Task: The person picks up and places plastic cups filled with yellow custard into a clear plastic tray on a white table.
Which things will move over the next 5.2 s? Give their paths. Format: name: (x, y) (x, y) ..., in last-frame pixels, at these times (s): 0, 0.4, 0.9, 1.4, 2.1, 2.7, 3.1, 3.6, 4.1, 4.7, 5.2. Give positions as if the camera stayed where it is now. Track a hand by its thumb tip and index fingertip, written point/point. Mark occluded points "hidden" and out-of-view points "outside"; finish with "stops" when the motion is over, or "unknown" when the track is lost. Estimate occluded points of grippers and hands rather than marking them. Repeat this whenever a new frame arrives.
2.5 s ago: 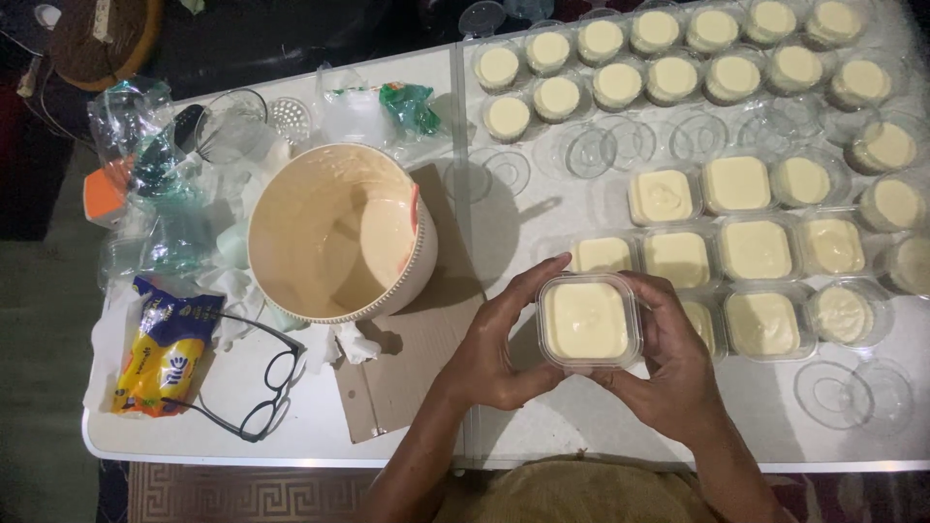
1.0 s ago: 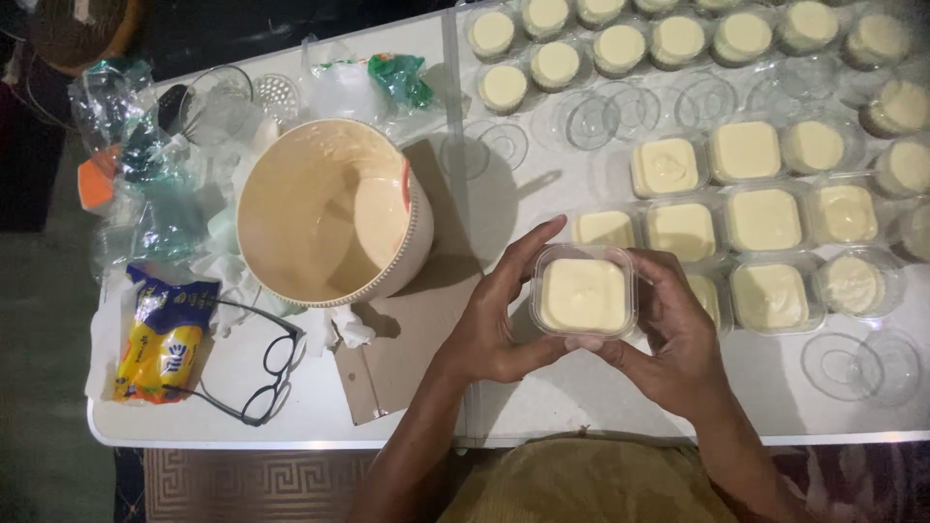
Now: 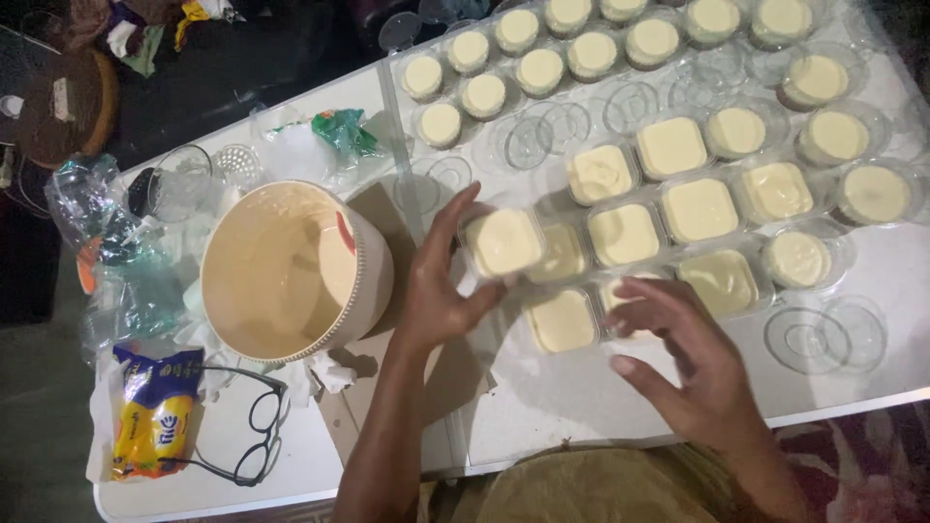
square plastic cup of yellow custard: (503, 241) (500, 193) (506, 186) (511, 186) (512, 185) (513, 183) (513, 185) (514, 185) (529, 191) stops
left hand: (502, 277)/(472, 188) (505, 223)/(480, 150) (508, 218)/(489, 148) (509, 218)/(485, 147) (501, 220)/(487, 148) (502, 217)/(488, 147) (504, 218)/(489, 150) (503, 218)/(488, 148) (517, 227)/(497, 151) (504, 227)/(479, 160) (482, 255)/(471, 203)
right hand: (613, 361)/(624, 287) (693, 367)/(693, 322) (716, 362)/(713, 325) (724, 347)/(722, 322) (737, 343)/(728, 322) (734, 340)/(725, 322) (732, 343)/(722, 325) (730, 343)/(722, 325) (729, 344)/(721, 327) (723, 341)/(714, 326) (720, 338)/(712, 327)

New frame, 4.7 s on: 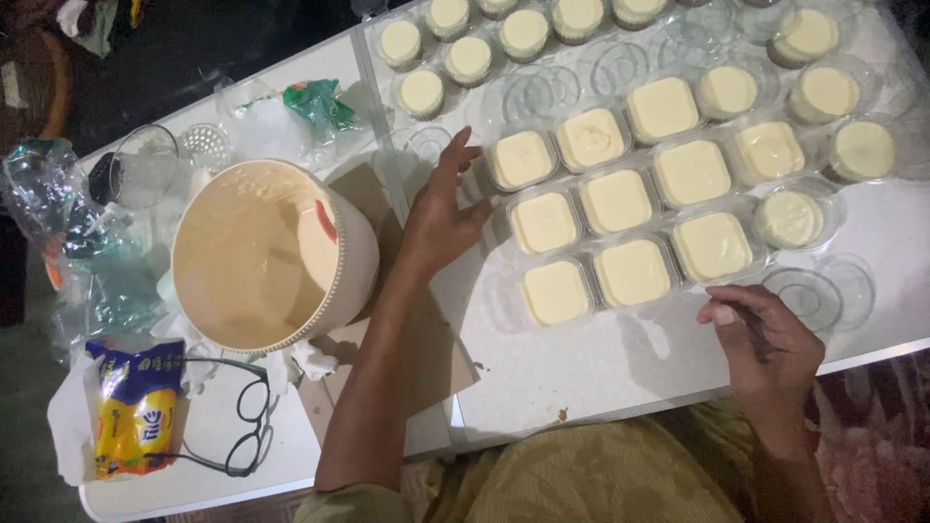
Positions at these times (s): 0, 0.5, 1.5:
left hand: (494, 200)/(464, 129) (472, 230)/(458, 175) (484, 227)/(499, 206)

